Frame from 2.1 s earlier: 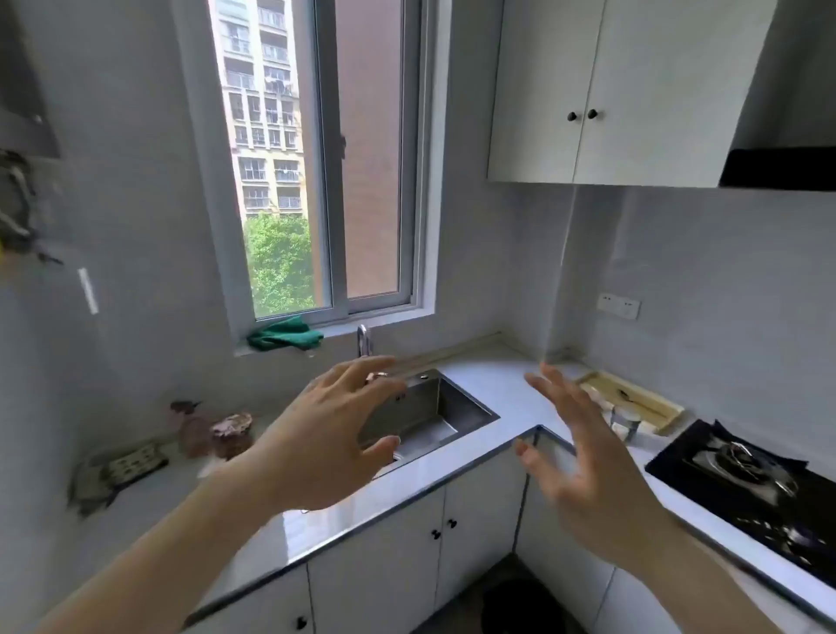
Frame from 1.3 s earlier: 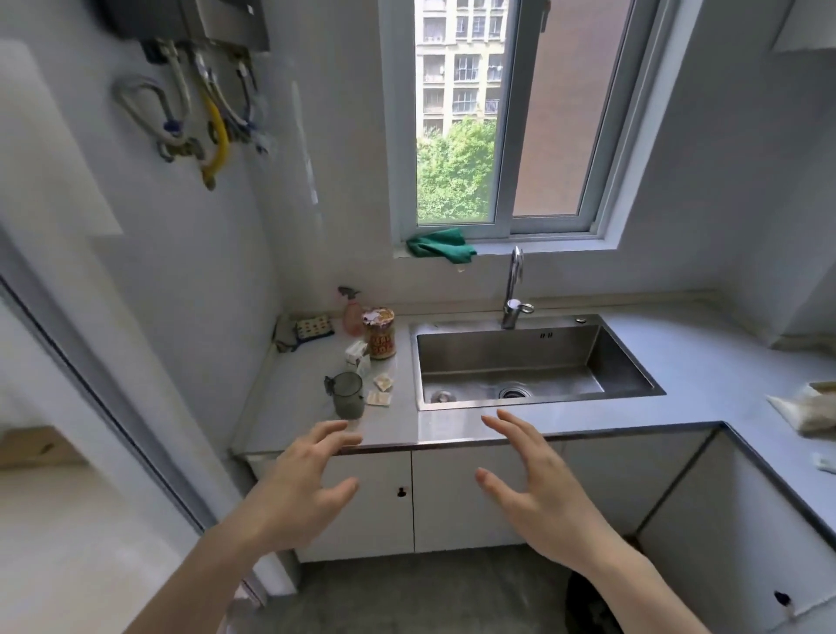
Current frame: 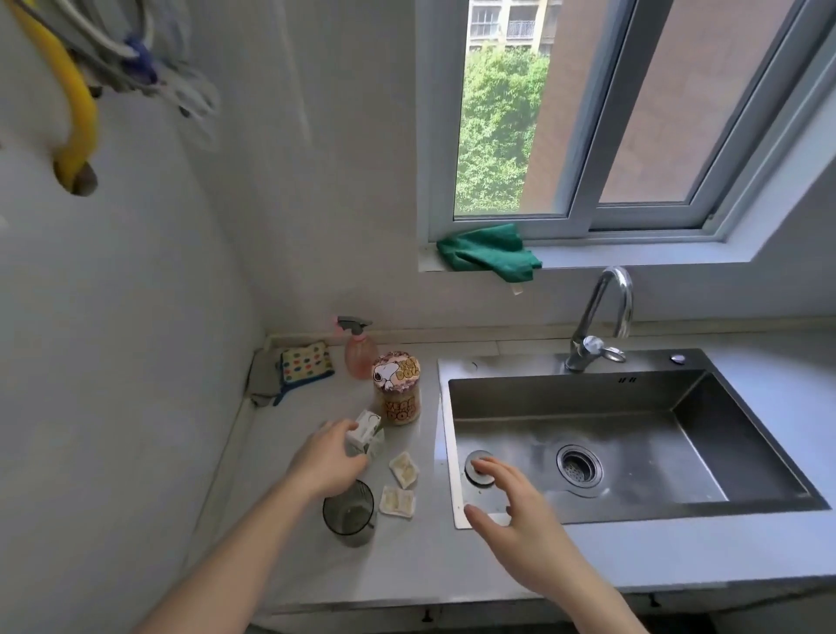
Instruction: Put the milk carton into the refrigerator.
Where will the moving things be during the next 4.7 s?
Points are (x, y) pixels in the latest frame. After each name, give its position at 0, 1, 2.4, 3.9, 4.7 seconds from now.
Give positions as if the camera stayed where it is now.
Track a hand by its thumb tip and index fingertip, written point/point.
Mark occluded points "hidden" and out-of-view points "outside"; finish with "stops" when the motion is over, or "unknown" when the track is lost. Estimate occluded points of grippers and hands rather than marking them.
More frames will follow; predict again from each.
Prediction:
small white milk carton: (364, 433) (397, 399) hidden hidden hidden
left hand: (366, 455)/(357, 425) (396, 417)/(401, 396) outside unknown
right hand: (467, 506)/(471, 461) (460, 477)/(479, 443) unknown

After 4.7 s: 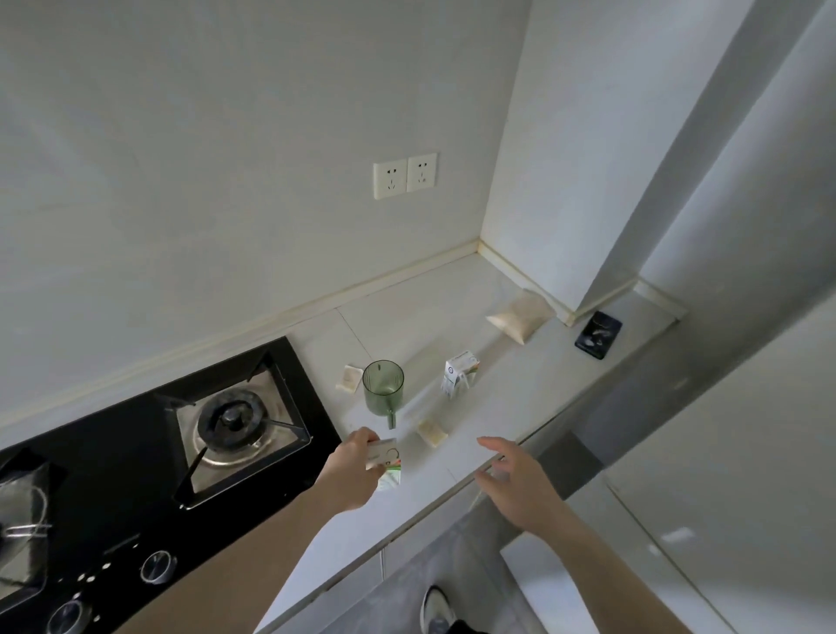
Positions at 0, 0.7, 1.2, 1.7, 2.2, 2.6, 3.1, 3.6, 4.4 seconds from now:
small white milk carton: (384, 464) (391, 449) (391, 445) (397, 450) (394, 456) (400, 451) (409, 444) (404, 456) (529, 365)
small white milk carton: (460, 374) (456, 376) (466, 386) (427, 437) (413, 454) (414, 461) (414, 468) (408, 483) (525, 412)
left hand: (381, 465)/(378, 443) (381, 456)/(379, 432) (382, 453)/(376, 434) (405, 453)/(377, 450) (392, 455)/(383, 446) (427, 487)/(390, 435) (404, 479)/(405, 423) (398, 490)/(408, 443) (529, 418)/(531, 365)
right hand: (475, 471)/(477, 440) (468, 375)/(460, 347) (465, 383)/(475, 376) (424, 433)/(441, 428) (421, 439)/(410, 431) (421, 454)/(414, 448) (437, 467)/(433, 453) (432, 481)/(433, 467) (631, 399)/(626, 367)

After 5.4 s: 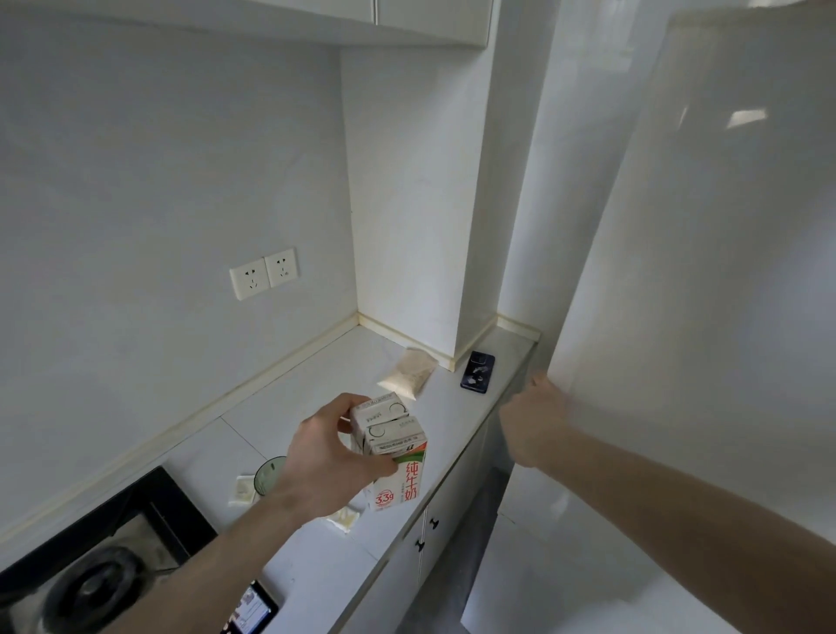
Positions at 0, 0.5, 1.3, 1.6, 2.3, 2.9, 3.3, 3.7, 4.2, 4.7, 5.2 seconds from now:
small white milk carton: (379, 414) (334, 448) (375, 539) (432, 558) outside outside outside outside outside stops
small white milk carton: (396, 463) (338, 510) outside outside outside hidden hidden hidden hidden hidden hidden
white refrigerator door: (705, 314) (703, 424) outside hidden hidden hidden hidden hidden hidden hidden hidden
left hand: (390, 464)/(378, 419) (336, 510)/(327, 455) (366, 621)/(365, 553) outside/(425, 575) outside unknown
right hand: (527, 427)/(532, 429) (471, 537)/(472, 534) outside/(518, 624) outside outside unknown

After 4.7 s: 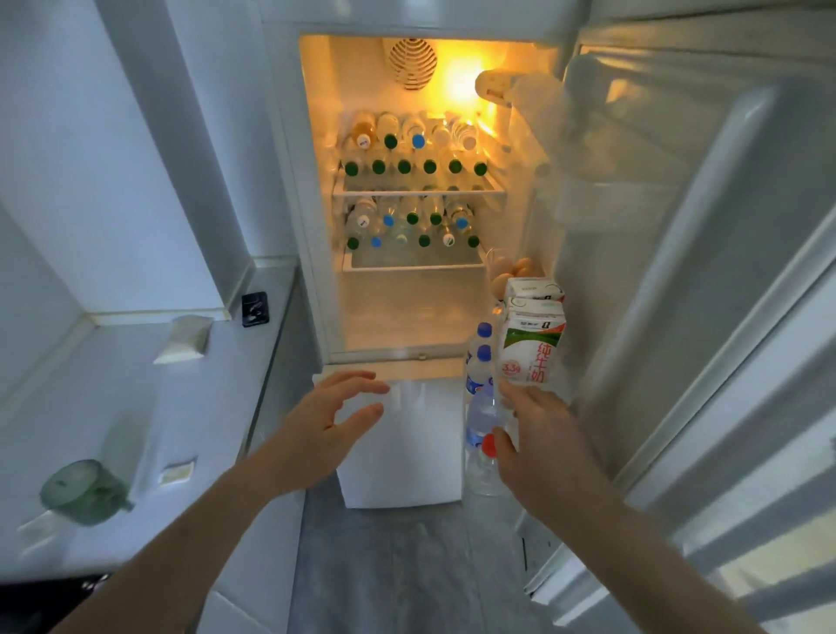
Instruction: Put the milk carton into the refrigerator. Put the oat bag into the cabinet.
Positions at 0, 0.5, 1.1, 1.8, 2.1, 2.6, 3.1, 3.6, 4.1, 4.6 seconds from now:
white refrigerator door: (666, 288) (475, 272) (399, 200) (410, 164) (411, 160) (415, 166) (306, 258) stops
left hand: (378, 403)/(392, 389) (266, 407)/(280, 377) (295, 358)/(295, 320) (308, 294)/(270, 238) (306, 288)/(276, 225) (309, 289)/(301, 225) (258, 340)/(257, 292) (182, 428)/(172, 383) (174, 466)/(136, 434) (139, 447)/(108, 417)
right hand: (493, 418)/(500, 371) (320, 419)/(318, 355) (341, 367)/(323, 329) (391, 277)/(382, 232) (385, 265)/(379, 214) (372, 268)/(371, 217) (331, 307)/(325, 260) (265, 349)/(241, 317) (238, 378)/(205, 356) (205, 376)/(185, 355)

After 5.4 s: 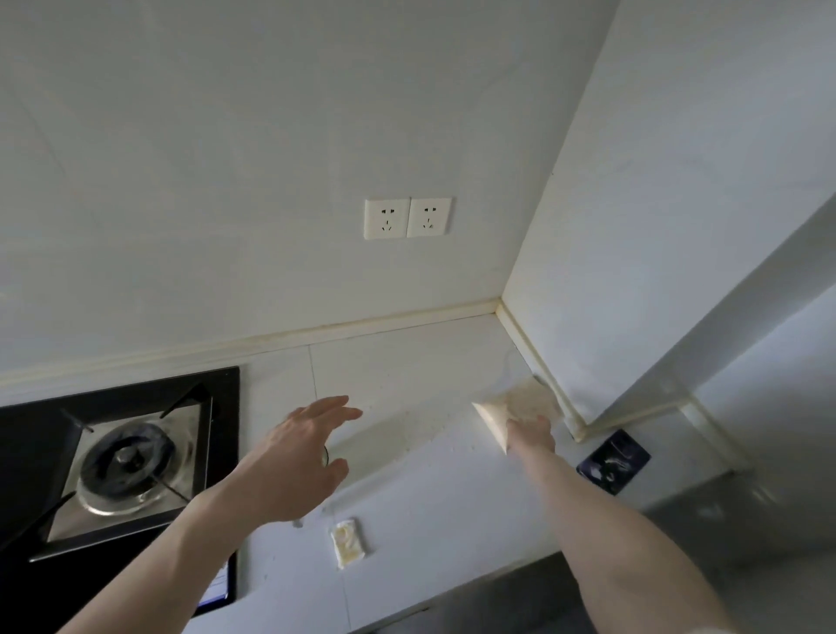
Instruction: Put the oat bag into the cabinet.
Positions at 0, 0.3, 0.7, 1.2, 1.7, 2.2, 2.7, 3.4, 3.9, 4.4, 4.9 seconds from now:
clear plastic bag of oats: (515, 410) (514, 410) (513, 410) (511, 409) (491, 384) (417, 365) (358, 398) (172, 466) outside hidden hidden
left hand: (339, 456)/(361, 401) (344, 442)/(362, 392) (347, 429)/(363, 383) (356, 423)/(369, 379) (353, 424)/(365, 380) (336, 417)/(348, 372) (345, 374)/(341, 370) (145, 437)/(133, 444) outside unknown

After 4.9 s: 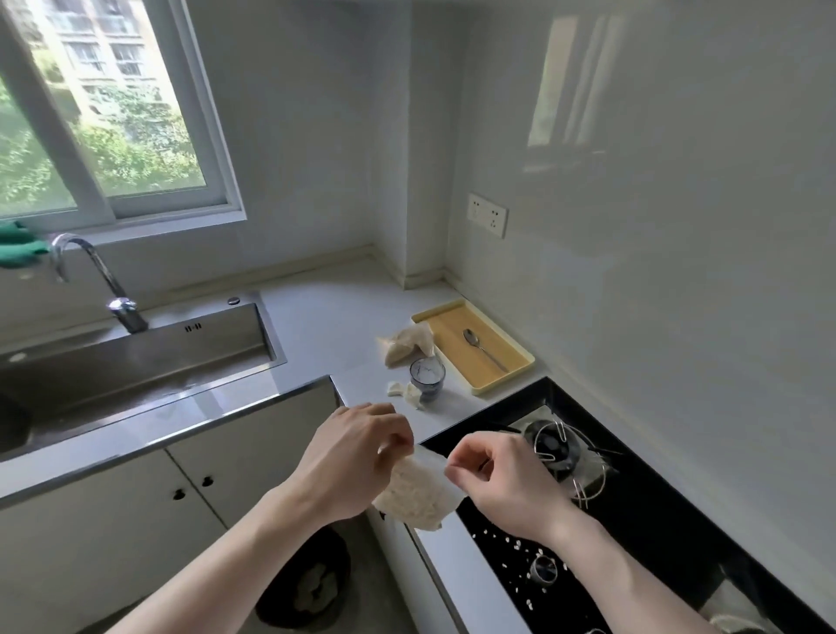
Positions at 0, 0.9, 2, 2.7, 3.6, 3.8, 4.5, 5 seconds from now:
clear plastic bag of oats: (418, 490) (393, 390) (385, 345) (388, 356) stops
left hand: (404, 441)/(407, 449) (274, 369)/(280, 367) (272, 341)/(273, 341) (87, 380)/(86, 374) outside outside outside outside
right hand: (449, 468)/(453, 474) (367, 344)/(369, 347) (348, 316)/(344, 301) (143, 354)/(137, 333) outside outside outside outside/(1, 347)

